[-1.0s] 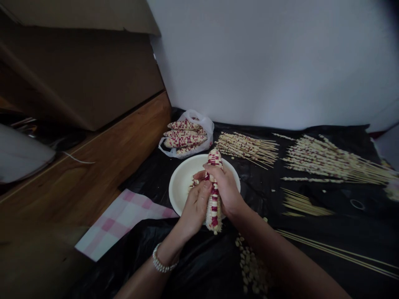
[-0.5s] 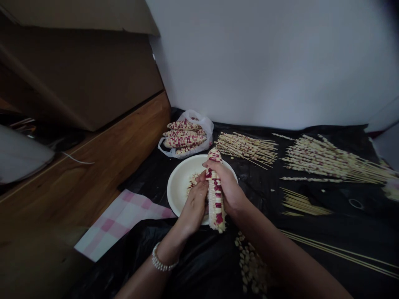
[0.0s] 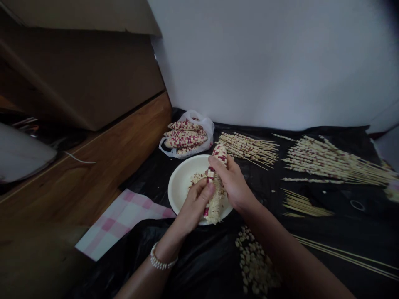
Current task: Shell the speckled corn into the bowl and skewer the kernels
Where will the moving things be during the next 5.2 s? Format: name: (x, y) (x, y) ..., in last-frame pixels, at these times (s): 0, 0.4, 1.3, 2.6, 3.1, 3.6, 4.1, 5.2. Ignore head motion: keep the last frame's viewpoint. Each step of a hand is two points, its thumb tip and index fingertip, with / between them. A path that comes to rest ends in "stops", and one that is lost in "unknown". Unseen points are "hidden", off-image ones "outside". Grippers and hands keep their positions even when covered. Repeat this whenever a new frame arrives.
speckled corn cob: (216, 184) (218, 192) (220, 198) (224, 190) (232, 171) (227, 171) (227, 178) (226, 159)
left hand: (214, 182)/(222, 185) (219, 186)/(220, 206) (217, 189)/(212, 211) unknown
right hand: (211, 160)/(213, 160) (204, 166)/(208, 167) (207, 167)/(210, 176) (217, 159)/(215, 164) (235, 146)/(236, 149) (223, 156)/(229, 157) (221, 168)/(228, 160) (230, 149)/(233, 142)

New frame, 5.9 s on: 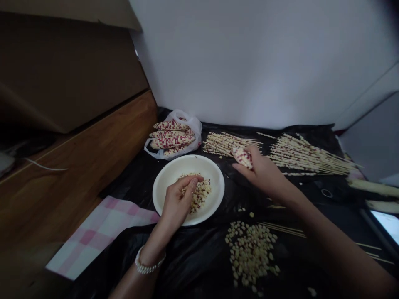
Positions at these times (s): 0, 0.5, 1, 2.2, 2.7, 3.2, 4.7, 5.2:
speckled corn cob: (244, 159) (262, 191) (265, 194) (265, 194) (263, 176) (254, 192) (255, 177) (255, 177)
white bowl: (188, 190) (188, 190) (188, 190) (188, 190) (188, 189) (198, 181) (206, 197) (206, 197)
bamboo skewer: hidden hidden hidden hidden hidden hidden (247, 194) (241, 212)
left hand: (197, 181)/(203, 179) (218, 201)/(225, 198) (242, 238)/(251, 234) (238, 239)/(253, 231) (214, 211)/(219, 199) (212, 204)/(221, 194) (209, 185)/(211, 179) (208, 189)/(207, 185)
right hand: (236, 165)/(241, 152) (253, 198)/(251, 196) (257, 211)/(250, 211) (260, 200)/(252, 189) (263, 184)/(256, 168) (254, 193)/(247, 181) (233, 189)/(226, 181) (220, 194)/(213, 190)

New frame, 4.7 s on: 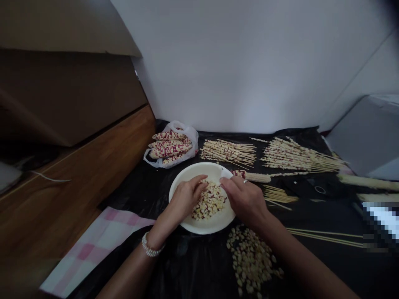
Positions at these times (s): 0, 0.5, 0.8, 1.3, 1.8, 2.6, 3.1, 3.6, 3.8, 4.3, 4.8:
bamboo skewer: (240, 189) (235, 206) (232, 208) (236, 208) (237, 215) (233, 226) (234, 228) stops
left hand: (206, 185)/(208, 181) (204, 187)/(204, 185) (210, 197)/(207, 190) (210, 200)/(211, 194) (212, 203)/(214, 198) (200, 190)/(200, 184) (202, 191)/(202, 185) (203, 192)/(202, 186) (203, 192)/(203, 186) (205, 193)/(205, 188) (191, 184)/(194, 181)
right hand: (227, 185)/(221, 179) (216, 191)/(209, 189) (212, 201)/(208, 204) (215, 196)/(218, 206) (214, 199)/(220, 210) (213, 207)/(212, 212) (213, 207)/(211, 211) (214, 208)/(209, 213) (214, 208)/(209, 212) (213, 207)/(209, 209) (212, 207)/(215, 220)

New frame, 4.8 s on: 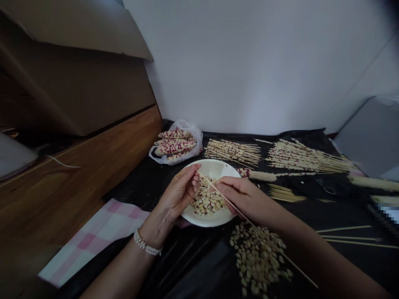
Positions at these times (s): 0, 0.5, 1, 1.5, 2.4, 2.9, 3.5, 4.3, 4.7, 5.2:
bamboo skewer: (239, 211) (221, 202) (217, 188) (213, 182) (213, 180) (222, 167) (222, 170) (218, 169) (206, 168) (223, 163)
left hand: (195, 168)/(198, 166) (180, 165)/(180, 160) (176, 162)/(178, 158) (200, 172)/(203, 170) (220, 185)/(221, 194) (206, 196)/(211, 194) (211, 182)/(208, 180) (216, 188)/(213, 182) (215, 185)/(214, 184) (214, 185)/(213, 182)
right hand: (217, 187)/(219, 201) (224, 217)/(231, 221) (226, 200)/(230, 217) (221, 193)/(228, 207) (223, 194)/(229, 212) (230, 181)/(233, 198) (223, 181)/(221, 187) (221, 181)/(218, 185) (219, 187)/(217, 184) (226, 178)/(226, 187)

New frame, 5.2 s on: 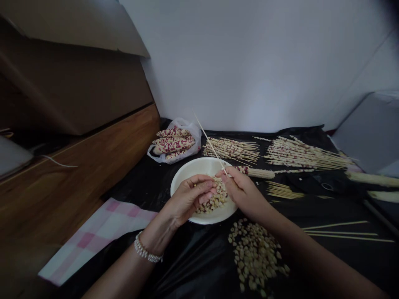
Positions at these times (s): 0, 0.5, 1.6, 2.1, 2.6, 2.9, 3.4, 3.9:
bamboo skewer: (219, 160) (222, 166) (222, 171) (223, 171) (223, 172) (222, 173) (219, 173) (214, 188)
left hand: (211, 183)/(210, 179) (178, 165)/(181, 162) (176, 164)/(177, 161) (177, 164)/(178, 162) (177, 164)/(178, 162) (177, 164)/(178, 162) (174, 165)/(176, 160) (174, 164)/(178, 159)
right hand: (222, 175)/(223, 184) (244, 176)/(242, 185) (250, 178)/(248, 192) unknown

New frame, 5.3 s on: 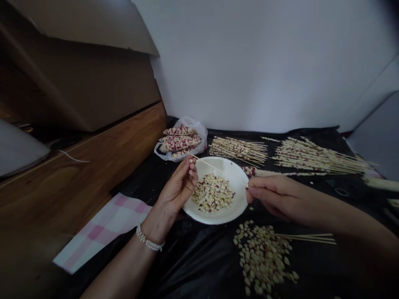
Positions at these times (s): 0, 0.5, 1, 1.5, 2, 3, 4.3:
bamboo skewer: (224, 174) (216, 151) (208, 156) (230, 161) (224, 177) (225, 180) (224, 187)
left hand: (189, 164)/(189, 157) (218, 182)/(218, 177) (226, 187)/(224, 182) (204, 173)/(206, 165) (187, 163)/(188, 155) (183, 161)/(183, 155) (195, 166)/(198, 161)
right hand: (250, 192)/(257, 209) (231, 183)/(229, 182) (228, 187)/(226, 190) (249, 186)/(242, 185) (258, 200)/(246, 194) (264, 207)/(251, 202) (254, 215)/(244, 211)

